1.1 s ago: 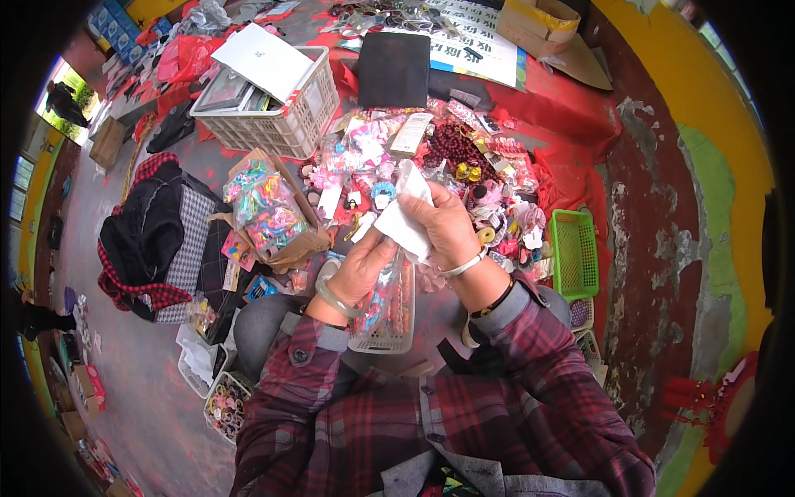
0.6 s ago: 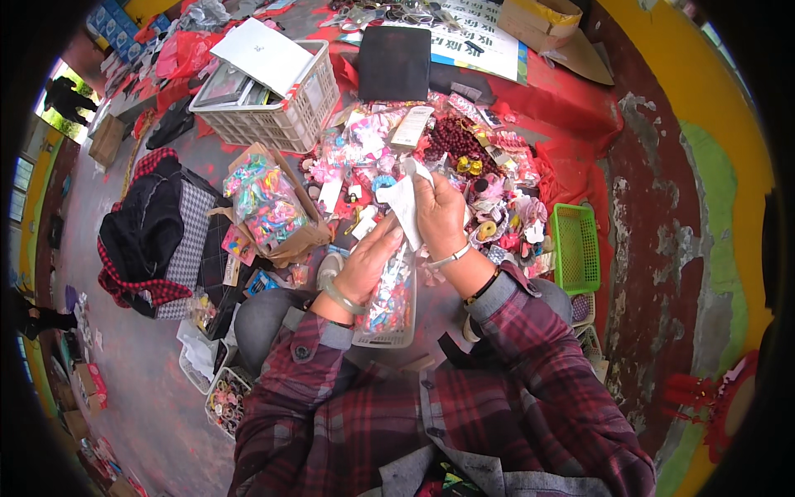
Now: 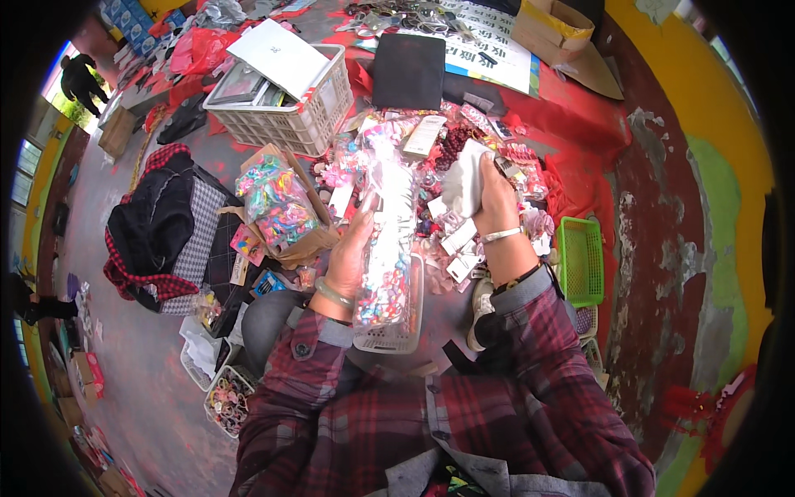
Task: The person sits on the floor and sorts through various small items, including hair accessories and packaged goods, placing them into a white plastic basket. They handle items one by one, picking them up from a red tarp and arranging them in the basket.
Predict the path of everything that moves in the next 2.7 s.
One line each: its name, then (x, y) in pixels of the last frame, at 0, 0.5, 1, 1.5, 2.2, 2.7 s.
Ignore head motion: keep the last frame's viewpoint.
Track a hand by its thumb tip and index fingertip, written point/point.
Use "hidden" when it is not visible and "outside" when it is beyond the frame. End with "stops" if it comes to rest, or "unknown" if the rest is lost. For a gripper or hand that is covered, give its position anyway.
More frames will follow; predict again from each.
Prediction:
white cloth wipe: (463, 181) (423, 204) (454, 179) (361, 263) (441, 185) (353, 276)
long clear packet of colorful hair ties: (386, 236) (386, 234) (383, 234) (369, 222) (377, 233) (374, 225)
left hand: (368, 217)/(386, 200) (354, 212)/(372, 189) (356, 209)/(371, 188) (333, 200)/(371, 195) (341, 201)/(383, 193) (337, 205)/(378, 199)
right hand: (491, 152)/(466, 157) (451, 167)/(414, 174) (492, 155)/(470, 146) (363, 292)/(351, 245) (458, 169)/(442, 167) (366, 298)/(343, 257)

